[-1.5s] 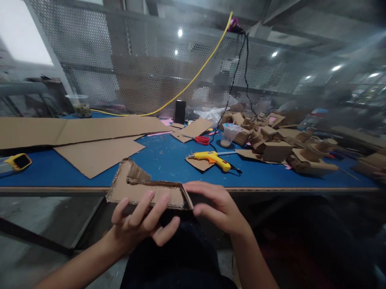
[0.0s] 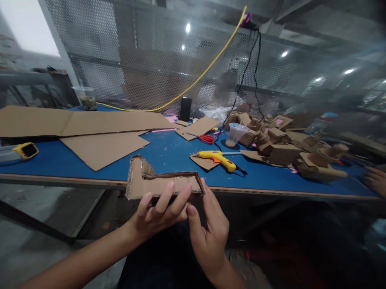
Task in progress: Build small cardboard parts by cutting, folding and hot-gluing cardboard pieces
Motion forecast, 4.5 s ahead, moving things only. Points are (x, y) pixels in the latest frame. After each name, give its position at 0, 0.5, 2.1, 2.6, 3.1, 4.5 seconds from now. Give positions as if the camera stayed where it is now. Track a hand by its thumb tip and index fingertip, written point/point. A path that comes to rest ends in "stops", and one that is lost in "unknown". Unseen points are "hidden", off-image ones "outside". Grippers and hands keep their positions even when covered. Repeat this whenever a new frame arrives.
L-shaped cardboard assembly: (160, 185) (167, 168) (219, 209) (204, 196) (193, 186) (186, 153)
left hand: (181, 198)/(190, 195) (173, 200)/(185, 191) (205, 244)/(196, 193) (157, 223)/(173, 162) (184, 169)/(198, 140) (183, 156)/(195, 136)
right hand: (189, 207)/(201, 179) (164, 213)/(206, 164) unknown

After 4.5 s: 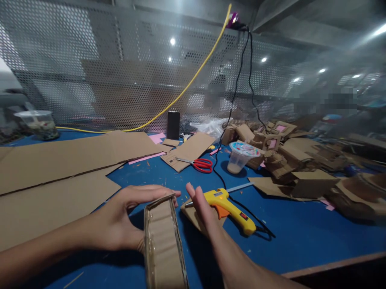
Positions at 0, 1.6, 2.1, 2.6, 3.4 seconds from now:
L-shaped cardboard assembly: (164, 253) hidden hidden (166, 241) (164, 238)
yellow hot glue gun: (224, 205) (232, 181) (218, 190) (228, 181) (196, 186)
small square cardboard piece: (196, 218) (207, 186) (198, 220) stops
right hand: outside/(197, 190) (226, 199)/(226, 193) (206, 200)/(218, 207) (209, 211)/(209, 202) (175, 206)/(176, 199)

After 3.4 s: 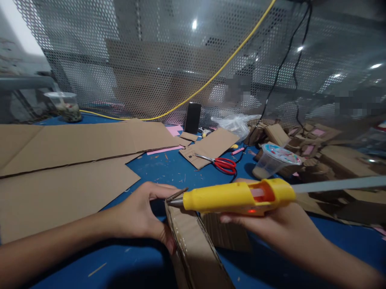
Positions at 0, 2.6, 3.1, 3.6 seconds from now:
L-shaped cardboard assembly: (194, 247) (201, 203) (193, 218) hidden
yellow hot glue gun: (244, 197) outside (341, 195) (342, 190)
left hand: (179, 242)/(184, 223) (190, 168)/(204, 159) (188, 181)/(204, 184) unknown
right hand: (216, 217)/(214, 208) (326, 196)/(319, 197) (293, 202)/(282, 197) (297, 195)/(288, 194)

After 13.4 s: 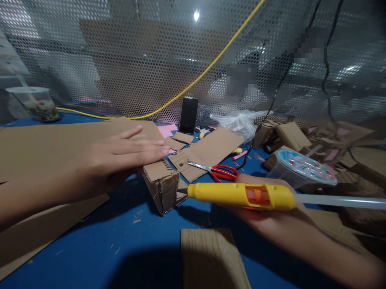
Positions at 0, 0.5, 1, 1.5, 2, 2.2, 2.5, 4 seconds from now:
L-shaped cardboard assembly: hidden (161, 181) (156, 178) (152, 176) stops
yellow hot glue gun: (244, 196) (243, 193) (234, 194) (230, 195) (227, 195) (225, 196) (223, 196) (225, 201)
right hand: (226, 196)/(246, 211) (222, 195)/(236, 209) (216, 202)/(212, 205) unknown

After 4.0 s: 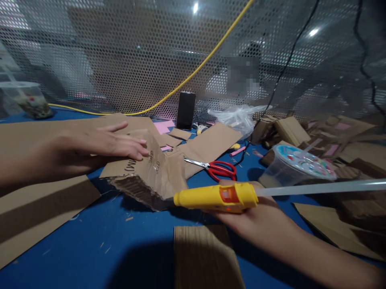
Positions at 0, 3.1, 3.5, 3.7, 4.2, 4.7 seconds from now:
L-shaped cardboard assembly: (145, 173) (102, 199) (101, 187) (94, 190) (98, 188) (90, 194)
yellow hot glue gun: (220, 197) hidden hidden (151, 225) hidden hidden
left hand: (111, 153)/(139, 159) (109, 160)/(110, 159) (108, 147)/(106, 140) (103, 149)/(104, 144) (98, 156)/(115, 149) (85, 172)/(98, 159)

